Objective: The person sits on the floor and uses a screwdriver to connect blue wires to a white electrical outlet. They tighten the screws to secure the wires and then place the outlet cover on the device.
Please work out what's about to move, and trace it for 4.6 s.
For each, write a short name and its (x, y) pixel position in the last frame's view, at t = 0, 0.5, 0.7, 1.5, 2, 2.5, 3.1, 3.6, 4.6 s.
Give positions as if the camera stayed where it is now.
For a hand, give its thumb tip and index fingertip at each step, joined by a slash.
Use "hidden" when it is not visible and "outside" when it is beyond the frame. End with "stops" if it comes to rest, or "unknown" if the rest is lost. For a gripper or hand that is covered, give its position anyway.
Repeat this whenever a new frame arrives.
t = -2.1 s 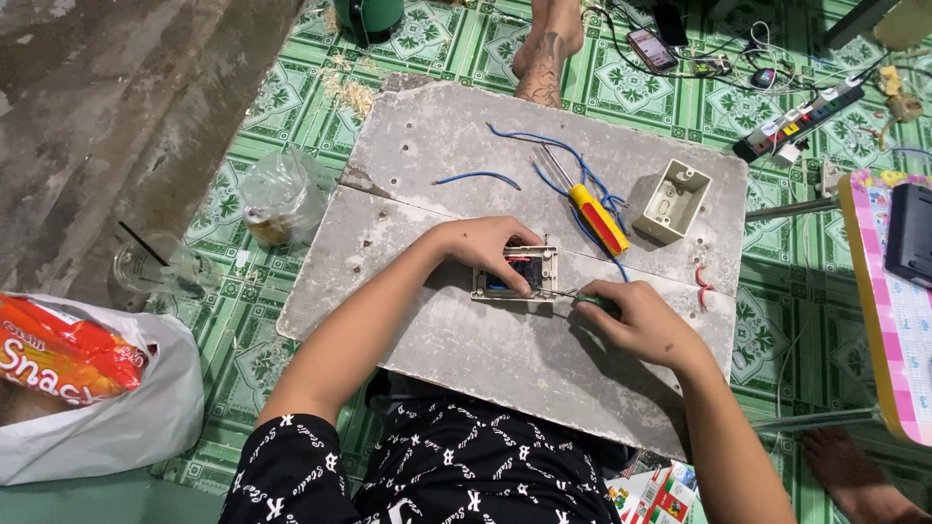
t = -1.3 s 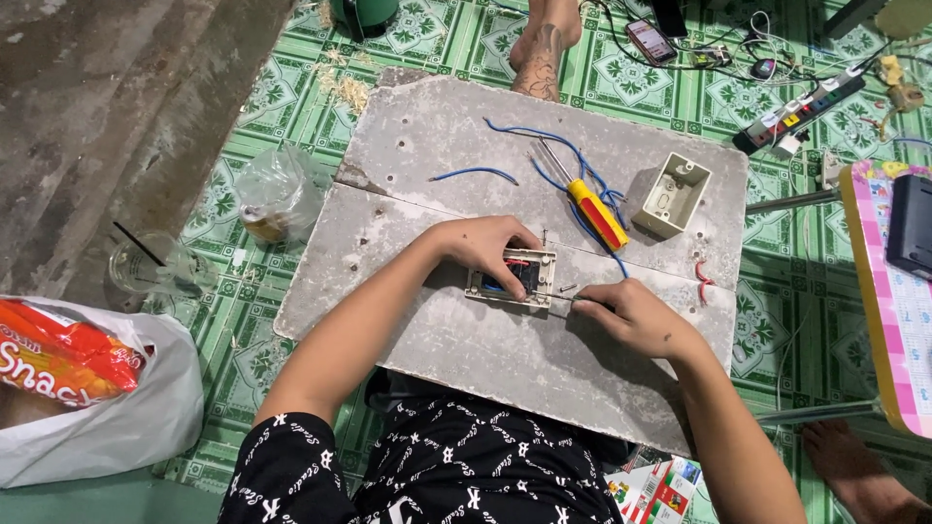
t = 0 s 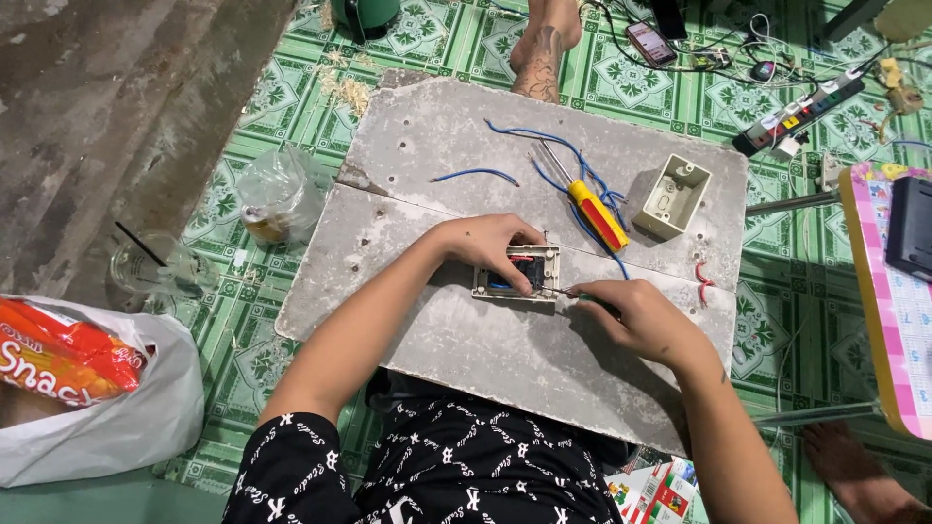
white electrical outlet with yellow face: (518, 274) (519, 273) (519, 273) (524, 272) (530, 251) (528, 211) (536, 215) (555, 231) (530, 217)
cream plastic outlet box: (671, 196) (671, 196) (671, 196) (671, 196) (671, 196) (673, 200) (678, 204) (617, 224) (548, 212)
small green screwdriver: (580, 295) (583, 295) (583, 295) (594, 296) (631, 277) (612, 294) stops
left hand: (534, 295)/(549, 265) (533, 293)/(547, 263) (535, 294)/(548, 265) (538, 296)/(549, 265) (546, 269)/(546, 238) (524, 184)/(535, 181) (507, 184)/(547, 184) (537, 200)/(568, 187) (560, 236)/(551, 168)
right hand: (579, 302)/(566, 291) (580, 292)/(567, 295) (581, 290)/(567, 298) (582, 290)/(572, 294) (615, 278)/(615, 262) (641, 241)/(667, 217) (659, 234)/(686, 229) (611, 259)/(630, 227) (588, 269)/(584, 223)

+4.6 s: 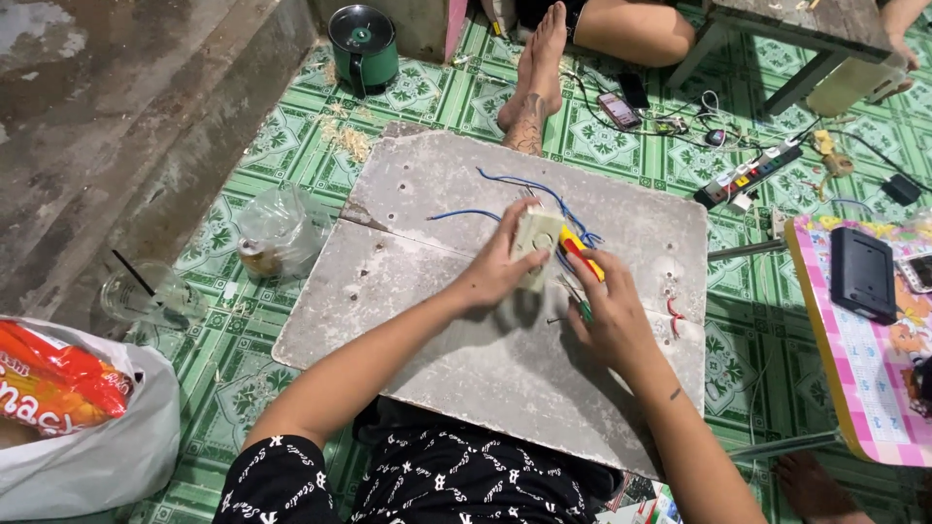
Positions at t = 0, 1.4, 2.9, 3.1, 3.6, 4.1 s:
white electrical outlet with yellow face: (521, 247) (496, 304) (525, 283) stops
cream plastic outlet box: (539, 242) (477, 335) hidden hidden hidden hidden
small metal screw: hidden hidden (556, 252) (550, 257) (530, 275) (529, 279)
left hand: (549, 264)/(539, 206) (511, 335)/(498, 269) (513, 331)/(547, 250) (528, 342)/(547, 243) (509, 322)/(525, 239) (500, 331)/(530, 240)
right hand: (572, 297)/(568, 255) (543, 296)/(539, 265) (563, 262)/(561, 250) (555, 269)/(557, 258) (537, 281)/(540, 278) (537, 283)/(537, 280)

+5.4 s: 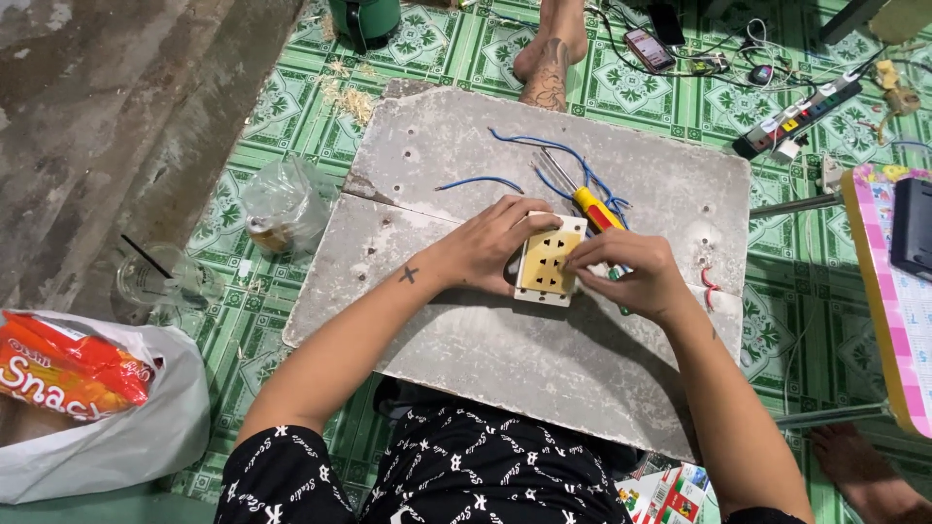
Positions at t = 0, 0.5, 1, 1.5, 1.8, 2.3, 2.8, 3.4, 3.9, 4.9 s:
small metal screw: (565, 266) (581, 232) (567, 238) (572, 238) (575, 237) (576, 234) (580, 231) (581, 228) (573, 232) (570, 233)
left hand: (528, 296)/(559, 219) (531, 296)/(563, 214) (531, 296)/(562, 219) (525, 292)/(563, 220) (523, 289)/(567, 219) (518, 286)/(555, 234) (523, 284)/(550, 234) (515, 283)/(557, 226) (518, 283)/(555, 231) (535, 310)/(565, 234)
right hand: (571, 268)/(569, 269) (578, 233)/(588, 238) (570, 241)/(570, 242) (575, 241)/(577, 245) (578, 240)/(582, 240) (580, 236)/(582, 240) (580, 234)/(587, 238) (583, 229)/(588, 234) (577, 237)/(577, 237) (570, 246)/(569, 242)

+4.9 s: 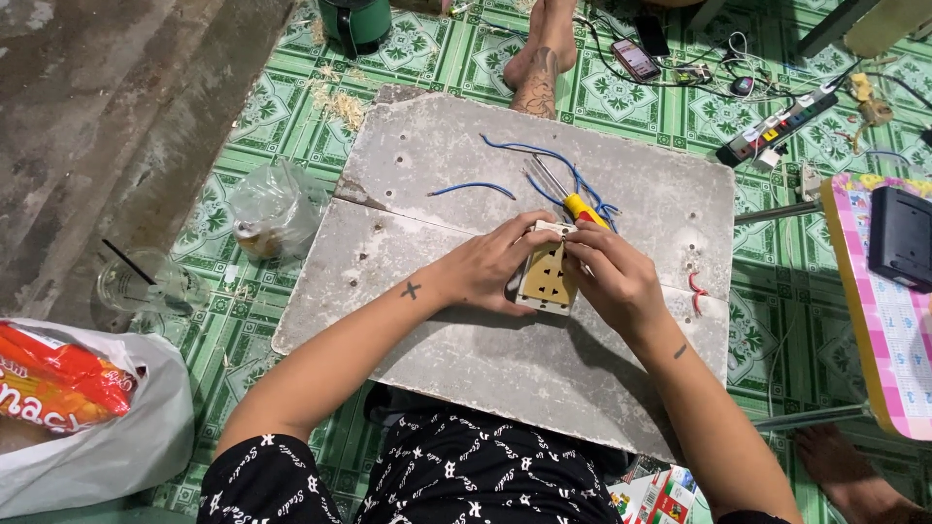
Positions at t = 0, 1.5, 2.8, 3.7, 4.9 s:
yellow and red screwdriver: (582, 213) (587, 221) (609, 158) (602, 164) (607, 158)
small metal screw: (564, 237) hidden (555, 222) stops
left hand: (529, 313)/(559, 238) (515, 304)/(537, 224) (546, 218)/(562, 201) (551, 224)/(565, 212) (543, 226)/(560, 210)
right hand: (564, 250)/(563, 246) (595, 245)/(610, 222) (578, 164)/(611, 134) (571, 175)/(596, 137) (584, 160)/(609, 111)

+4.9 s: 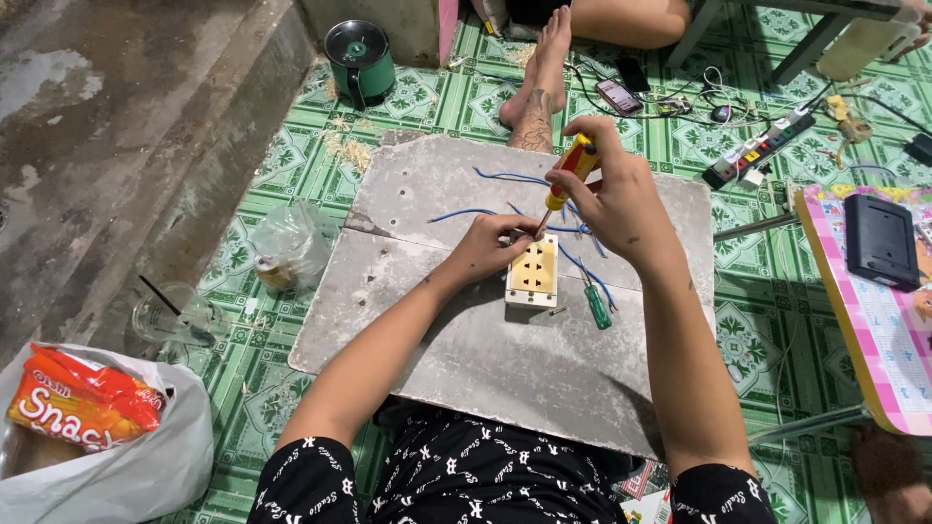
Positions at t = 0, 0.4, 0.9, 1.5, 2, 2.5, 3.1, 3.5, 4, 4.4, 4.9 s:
left hand: (531, 240)/(545, 226) (531, 240)/(546, 227) (537, 236)/(547, 223) (548, 233)/(547, 222) stops
right hand: (552, 175)/(568, 134) (564, 187)/(553, 134) (550, 168)/(547, 116) (547, 161)/(545, 126) (553, 161)/(552, 113) (544, 171)/(551, 130) (541, 176)/(552, 134) (545, 170)/(542, 127) (539, 177)/(548, 139) (551, 165)/(546, 124) (549, 162)/(540, 117)

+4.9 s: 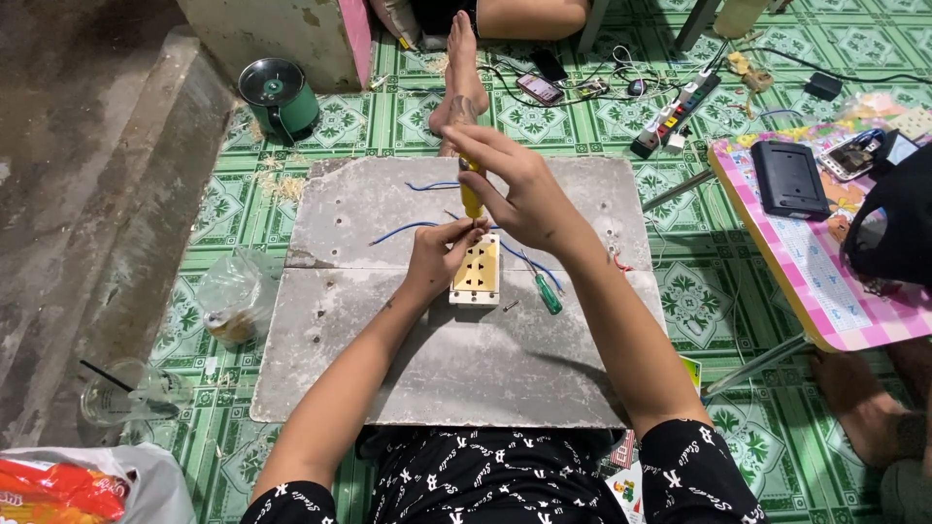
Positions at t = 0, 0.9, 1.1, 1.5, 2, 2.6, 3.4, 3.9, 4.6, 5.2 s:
left hand: (480, 229)/(488, 222) (485, 235)/(487, 219) (485, 234)/(486, 221) (487, 234)/(490, 230) (482, 238)/(490, 229) (478, 232)/(487, 215) (476, 314)/(488, 227) stops
right hand: (455, 170)/(433, 130) (457, 173)/(446, 135) (456, 181)/(443, 147) (453, 188)/(454, 160) (459, 176)/(435, 148) (463, 178)/(436, 142) (453, 177)/(447, 134) (448, 191)/(452, 151) (456, 180)/(442, 147) (453, 185)/(439, 149)

